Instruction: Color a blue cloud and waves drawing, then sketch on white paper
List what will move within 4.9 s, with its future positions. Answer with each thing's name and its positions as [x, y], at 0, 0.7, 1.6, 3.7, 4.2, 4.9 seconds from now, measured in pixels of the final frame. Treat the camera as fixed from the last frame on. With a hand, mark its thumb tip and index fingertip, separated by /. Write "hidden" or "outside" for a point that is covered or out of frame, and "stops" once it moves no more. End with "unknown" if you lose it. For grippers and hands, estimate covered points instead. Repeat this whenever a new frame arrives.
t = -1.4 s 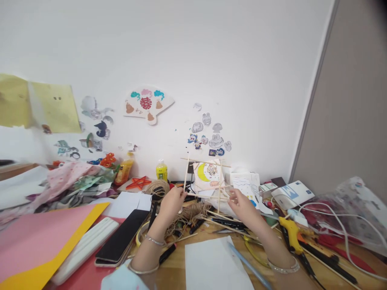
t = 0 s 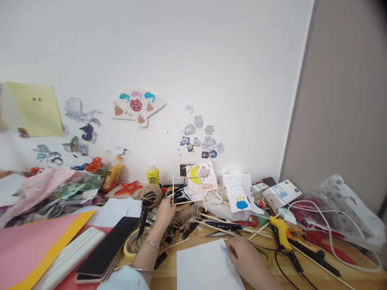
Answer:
light blue pen: [226, 252] [225, 254] [235, 239] [235, 241] [235, 241] [238, 239]
blank white paper sheet: [206, 267] [206, 267] [207, 272] hidden [208, 271] [213, 289]
left hand: [178, 201]/[175, 197] [173, 199]/[171, 195] outside/[225, 260] unknown
right hand: [233, 247]/[227, 253] [235, 252]/[232, 256] [235, 239]/[234, 241] [247, 238]/[240, 238] [248, 237]/[241, 237] [250, 237]/[242, 234]

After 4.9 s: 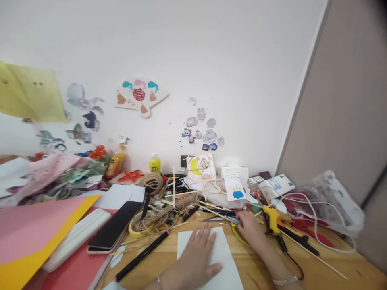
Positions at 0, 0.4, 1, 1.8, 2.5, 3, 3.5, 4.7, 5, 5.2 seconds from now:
blank white paper sheet: [209, 262] [206, 262] [202, 254] [204, 253] [205, 256] [206, 258] [208, 260] [205, 262] [205, 262] [209, 264]
yellow paper with character sketch: [12, 91] hidden hidden hidden hidden hidden hidden hidden [134, 238] [138, 238]
left hand: [222, 268]/[217, 235] [223, 266]/[217, 236] [216, 263]/[215, 235] [216, 264]/[215, 235] unknown
right hand: [244, 222]/[237, 220] [236, 220]/[235, 220] [232, 213]/[231, 212] [246, 215]/[236, 204] [243, 216]/[238, 208] [238, 212]/[235, 209] [242, 214]/[240, 217] [237, 218]/[236, 223] [246, 215]/[243, 215] [245, 210]/[240, 208]

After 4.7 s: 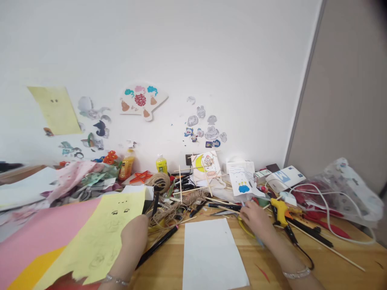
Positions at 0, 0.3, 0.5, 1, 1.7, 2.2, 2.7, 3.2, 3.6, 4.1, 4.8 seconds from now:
light blue pen: hidden hidden hidden [238, 225] [233, 241] [226, 247] [233, 230] [255, 193] [278, 194] [247, 203] [250, 200]
blank white paper sheet: [213, 255] [213, 255] [217, 255] [222, 266] [210, 265] [210, 264] [213, 265] [206, 286] stops
blue cloud and waves drawing: [241, 180] [241, 180] [241, 180] [241, 180] [241, 180] [241, 180] [241, 180] [240, 176] [219, 224] [221, 243] [215, 232]
right hand: [243, 212]/[243, 217] [252, 208]/[249, 209] [250, 204]/[246, 202] [241, 214]/[234, 203] [234, 235]/[230, 230] [230, 236]/[223, 233] [232, 218]/[231, 217] [249, 184]/[249, 185] [254, 196]/[253, 189] [235, 214]/[232, 204] [237, 205]/[235, 199]

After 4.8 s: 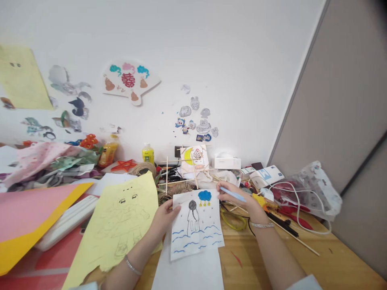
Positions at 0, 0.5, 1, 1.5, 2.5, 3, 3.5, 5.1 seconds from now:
light blue pen: [233, 194] [237, 192] [228, 198] [228, 190] [230, 188] [224, 192] [222, 194] [221, 227]
blue cloud and waves drawing: [197, 223] [197, 221] [202, 232] [201, 238] [210, 236] [209, 235] [211, 236] [208, 243]
right hand: [220, 198]/[219, 193] [220, 193]/[220, 189] [216, 198]/[217, 196] [216, 190]/[214, 192] [217, 193]/[217, 191] [214, 192]/[214, 193] [214, 189]/[214, 191] [202, 234]/[209, 240]

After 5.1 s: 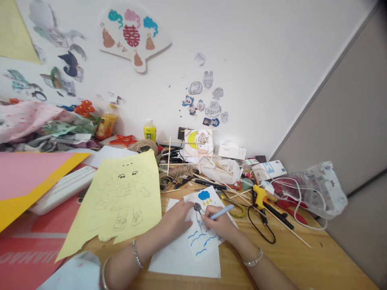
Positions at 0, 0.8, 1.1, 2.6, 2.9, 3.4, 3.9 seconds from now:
light blue pen: [221, 212] [231, 206] [227, 204] [227, 207] [220, 213] stops
right hand: [201, 216]/[208, 222] [209, 202]/[214, 208] [208, 204]/[216, 214] [208, 208]/[213, 215] [201, 215]/[205, 220] stops

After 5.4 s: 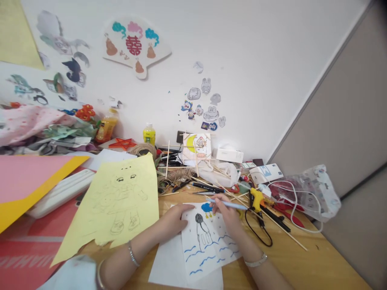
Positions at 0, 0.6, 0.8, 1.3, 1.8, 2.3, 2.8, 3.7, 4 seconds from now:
light blue pen: [231, 205] [218, 209] [217, 209] [218, 209] [219, 208] [218, 208] [217, 210] [217, 210] [224, 203]
left hand: [182, 223]/[193, 206] [184, 227]/[195, 220] [184, 227]/[195, 220] [185, 228]/[195, 222] [184, 226]/[197, 216] [182, 224]/[196, 212] [182, 223]/[195, 212] [184, 224]/[195, 212] [181, 222]/[195, 209]
right hand: [215, 198]/[213, 202] [202, 210]/[204, 217] [202, 211]/[205, 218] [203, 210]/[206, 217] [205, 207]/[207, 216] [203, 210]/[206, 221] [204, 211]/[210, 222] [206, 212]/[212, 222] [214, 200]/[216, 211]

